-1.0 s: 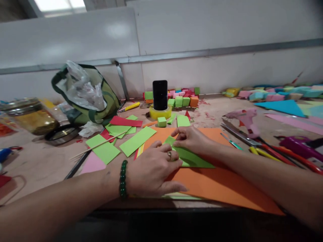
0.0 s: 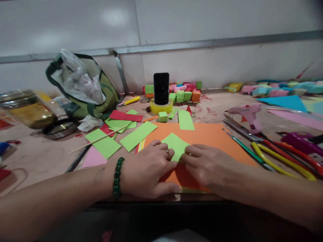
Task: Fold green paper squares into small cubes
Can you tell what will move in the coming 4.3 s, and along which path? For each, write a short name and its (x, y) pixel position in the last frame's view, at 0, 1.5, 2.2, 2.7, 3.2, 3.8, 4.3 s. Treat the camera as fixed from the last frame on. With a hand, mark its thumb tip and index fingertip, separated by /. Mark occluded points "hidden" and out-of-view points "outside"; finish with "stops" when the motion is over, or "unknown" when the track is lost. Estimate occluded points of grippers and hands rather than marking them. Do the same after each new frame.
light green paper square: (177, 148) (174, 152) (174, 152) (173, 152) (175, 152) (171, 144) (166, 135)
left hand: (181, 191)/(169, 175) (172, 207)/(156, 165) (160, 193)/(142, 171) (180, 215)/(159, 172) (156, 158)/(142, 157) (166, 148)/(165, 123) (163, 121)/(171, 129)

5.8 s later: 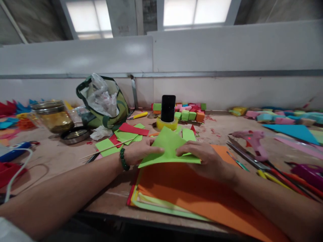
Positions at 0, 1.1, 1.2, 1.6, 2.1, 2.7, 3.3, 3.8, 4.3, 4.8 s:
light green paper square: (169, 149) (179, 165) (179, 163) (177, 152) (176, 154) (177, 142) stops
left hand: (167, 151)/(169, 147) (161, 169)/(175, 164) (165, 168)/(173, 167) (167, 158)/(157, 163) (165, 159)/(155, 164) (166, 139)/(164, 137) (163, 137)/(157, 142) stops
right hand: (184, 158)/(178, 155) (204, 172)/(185, 161) (201, 169)/(188, 163) (189, 152)/(194, 150) (188, 156)/(188, 145) (189, 146)/(188, 143) (190, 133)/(188, 133) (192, 134)/(190, 132) stops

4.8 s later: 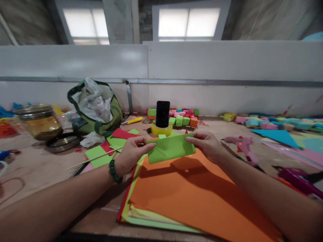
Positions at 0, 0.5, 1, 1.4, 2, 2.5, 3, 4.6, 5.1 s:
light green paper square: (171, 148) (171, 149) (172, 149) (172, 149) (172, 167) (173, 170) (167, 172) (168, 171) (162, 173)
left hand: (157, 144)/(148, 149) (157, 145)/(151, 148) (156, 145)/(151, 148) (156, 145)/(150, 149) (156, 161)/(151, 164) (154, 166)/(169, 165) (145, 168)/(169, 179) (142, 176)/(170, 186) (132, 172)/(148, 194)
right hand: (186, 139)/(185, 139) (186, 140)/(186, 140) (187, 139)/(186, 140) (187, 139)/(187, 141) (181, 158)/(190, 159) (183, 163)/(185, 162) (184, 170)/(169, 181) (186, 183)/(172, 189) unknown

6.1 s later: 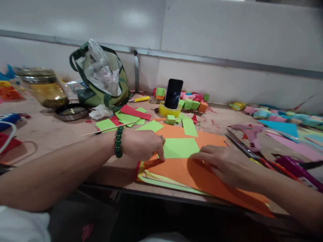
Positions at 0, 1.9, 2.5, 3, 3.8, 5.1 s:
light green paper square: (177, 148) (179, 148) (176, 150) (175, 135) (190, 154) (189, 147)
left hand: (148, 150)/(164, 163) (159, 148)/(154, 152) (168, 151)/(172, 135) (177, 152)/(184, 124) (164, 155)/(174, 158) (175, 143)/(171, 131)
right hand: (208, 161)/(191, 160) (203, 141)/(195, 140) (181, 154)/(181, 139) (190, 131)/(189, 136) (216, 168)/(200, 162) (198, 149)/(208, 148)

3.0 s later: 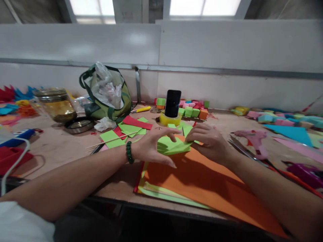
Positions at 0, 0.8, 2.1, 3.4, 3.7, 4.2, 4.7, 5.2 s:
light green paper square: (174, 145) (190, 164) (189, 157) (192, 149) stops
left hand: (176, 163)/(182, 134) (165, 166)/(174, 169) (175, 153)/(171, 140) (178, 143)/(174, 148) (176, 142)/(170, 145) stops
right hand: (189, 141)/(188, 145) (218, 179)/(201, 173) (198, 159)/(209, 157) (208, 143)/(203, 141) (208, 142)/(203, 143) (208, 141)/(205, 142) (211, 139)/(207, 143) (210, 140)/(206, 140)

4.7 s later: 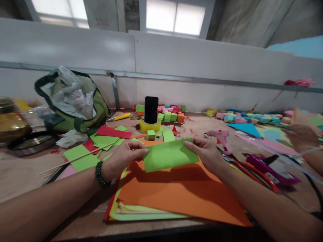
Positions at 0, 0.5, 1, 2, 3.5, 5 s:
light green paper square: (170, 155) (170, 155) (170, 155) (168, 153) (163, 168) (161, 166)
left hand: (152, 151)/(147, 154) (151, 151)/(147, 155) (151, 152)/(146, 155) (151, 149)/(147, 150) (139, 164)/(138, 166) (133, 167)/(154, 176)
right hand: (184, 143)/(182, 147) (184, 144)/(181, 144) (184, 143)/(184, 144) (183, 143)/(186, 147) (175, 159)/(174, 151) (150, 184)/(144, 186)

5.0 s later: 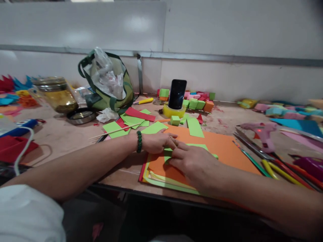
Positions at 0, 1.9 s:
left hand: (159, 147)/(178, 158) (156, 151)/(184, 163)

